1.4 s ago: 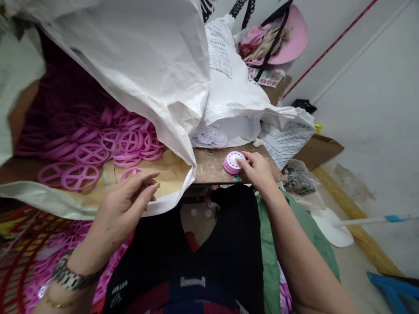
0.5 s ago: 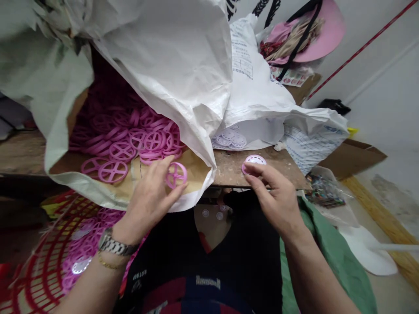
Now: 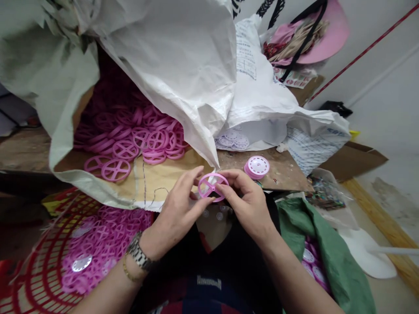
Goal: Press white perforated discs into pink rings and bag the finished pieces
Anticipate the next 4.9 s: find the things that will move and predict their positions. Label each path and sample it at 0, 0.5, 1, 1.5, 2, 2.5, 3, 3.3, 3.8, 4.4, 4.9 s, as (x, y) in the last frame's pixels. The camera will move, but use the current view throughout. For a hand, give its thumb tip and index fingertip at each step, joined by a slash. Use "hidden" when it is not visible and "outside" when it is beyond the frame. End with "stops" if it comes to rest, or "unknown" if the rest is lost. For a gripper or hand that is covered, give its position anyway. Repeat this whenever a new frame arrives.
pink spoked ring: (213, 187) (205, 189) (199, 187) (196, 187) (198, 184) (208, 190) (213, 192) (214, 199) (215, 195) (254, 175) (259, 164)
white perforated disc: hidden hidden hidden hidden (242, 141) (218, 185) (215, 196) (214, 206) (215, 196) (252, 177) (259, 162)
left hand: (212, 195)/(206, 168) (204, 182)/(207, 183) (199, 180)/(200, 179) (199, 181)/(196, 184) (199, 181)/(197, 182) (212, 190)/(212, 183) (213, 199)/(219, 191) (212, 199)/(216, 203) (213, 204)/(217, 187) (214, 200)/(213, 175) (209, 196)/(211, 185)
right hand: (217, 185)/(215, 177) (214, 195)/(203, 196) (240, 141)/(238, 138) unknown

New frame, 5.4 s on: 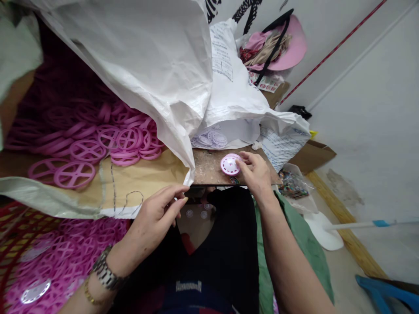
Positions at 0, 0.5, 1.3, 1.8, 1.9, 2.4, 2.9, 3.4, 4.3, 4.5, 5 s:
pink spoked ring: (230, 164) (229, 165) (234, 158) (231, 159) (231, 159) stops
white perforated disc: (230, 163) (229, 163) (234, 156) (232, 157) (232, 156) (228, 155) stops
left hand: (185, 198)/(189, 188) (185, 198)/(189, 189) (185, 199)/(190, 192) (183, 199)/(188, 191) (183, 199)/(188, 191) (178, 195)/(183, 187) (154, 164)/(156, 153) (156, 140)/(154, 144) (161, 181)/(160, 163) (161, 180)/(158, 166) (157, 175)/(157, 176)
right hand: (238, 160)/(238, 154) (236, 161)/(230, 155) (233, 162)/(236, 154) (232, 163)/(235, 156) (232, 163)/(235, 156) (231, 162)/(233, 153) (233, 157)/(232, 149) (229, 154)/(225, 152) (214, 140)/(222, 135) (218, 138)/(223, 132) (226, 137)/(229, 142)

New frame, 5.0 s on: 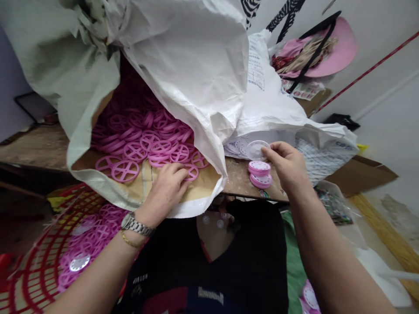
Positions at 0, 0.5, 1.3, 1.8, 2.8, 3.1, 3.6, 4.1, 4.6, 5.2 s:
pink spoked ring: (190, 173) (215, 205) (224, 203) (228, 211) (228, 210) (253, 195) (262, 166) (259, 167) (265, 173) (260, 174)
white perforated disc: (258, 150) (230, 194) (225, 206) (228, 219) (228, 212) (252, 196) (262, 164) (259, 165) (265, 172) (260, 173)
left hand: (190, 179)/(189, 179) (209, 211)/(220, 208) (224, 207)/(224, 199) (227, 213)/(230, 216) (225, 217)/(230, 199) (232, 223)/(233, 193) (230, 231)/(239, 224) (229, 232)/(237, 227) (230, 232)/(236, 228) (259, 199)/(250, 181)
right hand: (261, 147)/(264, 152) (236, 188)/(235, 193) (230, 203)/(233, 191) (232, 210)/(229, 212) (232, 215)/(228, 207) (257, 191)/(255, 195) (264, 158)/(266, 165) (262, 160)/(264, 158) (266, 167)/(266, 163) (260, 169)/(262, 168)

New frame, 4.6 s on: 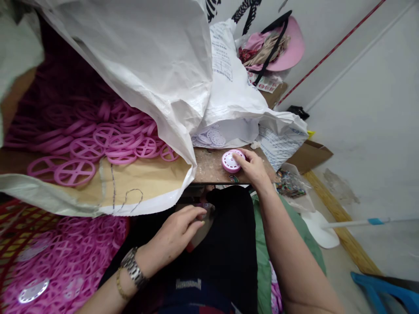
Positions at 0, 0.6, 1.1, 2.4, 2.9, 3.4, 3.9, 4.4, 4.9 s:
pink spoked ring: (233, 160) (229, 162) (226, 167) hidden hidden hidden hidden hidden hidden
white perforated disc: (233, 160) (228, 161) (225, 167) hidden hidden hidden hidden hidden hidden
left hand: (202, 220)/(208, 215) (225, 184)/(219, 169) (226, 170)/(228, 166) (232, 217)/(221, 209) (226, 219)/(216, 212) (222, 220)/(216, 216) (203, 208)/(207, 198) (171, 162)/(172, 160) (176, 157)/(171, 149)
right hand: (233, 154)/(234, 151) (228, 157)/(231, 156) (225, 161)/(226, 157) unknown

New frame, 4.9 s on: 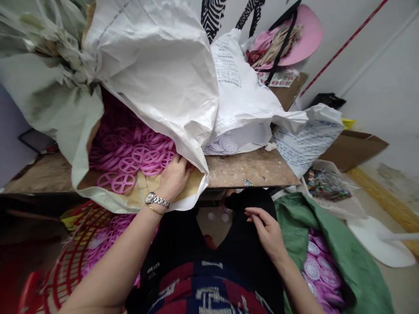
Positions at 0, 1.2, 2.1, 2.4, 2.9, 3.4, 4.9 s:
pink spoked ring: hidden (206, 186) (226, 192) (226, 191) (222, 182) (224, 179) (232, 181)
white perforated disc: hidden hidden hidden hidden (234, 145) (237, 165) (232, 183)
left hand: (193, 166)/(189, 160) (201, 182)/(209, 183) (227, 190)/(228, 194) (229, 189)/(230, 193) (222, 182)/(225, 181) (225, 180)/(227, 175) (233, 190)/(234, 178)
right hand: (252, 213)/(245, 211) (212, 186)/(212, 181) (228, 143)/(234, 142) (231, 144)/(235, 143) (231, 145)/(231, 146) (239, 166)/(234, 161) (235, 189)/(231, 180)

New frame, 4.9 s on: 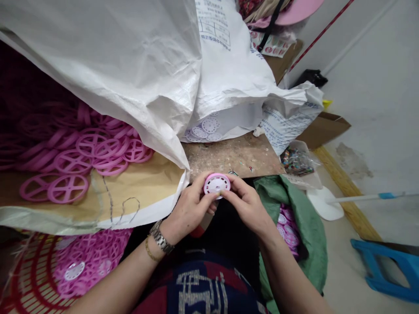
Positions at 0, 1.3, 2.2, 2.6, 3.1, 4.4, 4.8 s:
pink spoked ring: (217, 183) (229, 160) (219, 161) stops
white perforated disc: (217, 185) (229, 159) (226, 159) stops
pink spoked ring: hidden hidden (177, 190) (185, 189) (180, 185) (192, 185) (194, 189)
white perforated disc: hidden hidden hidden hidden hidden (194, 188) (194, 199)
left hand: (218, 192)/(219, 175) (140, 161)/(135, 150) (168, 207)/(181, 196) (183, 200)/(179, 169) (179, 182)/(184, 173) (190, 190)/(196, 177) (193, 195)/(202, 188)
right hand: (220, 191)/(215, 179) (234, 154)/(231, 151) (202, 180)/(192, 173) (191, 180)/(189, 176) (219, 142)/(214, 134) (198, 186)/(200, 175) (199, 192)/(198, 193)

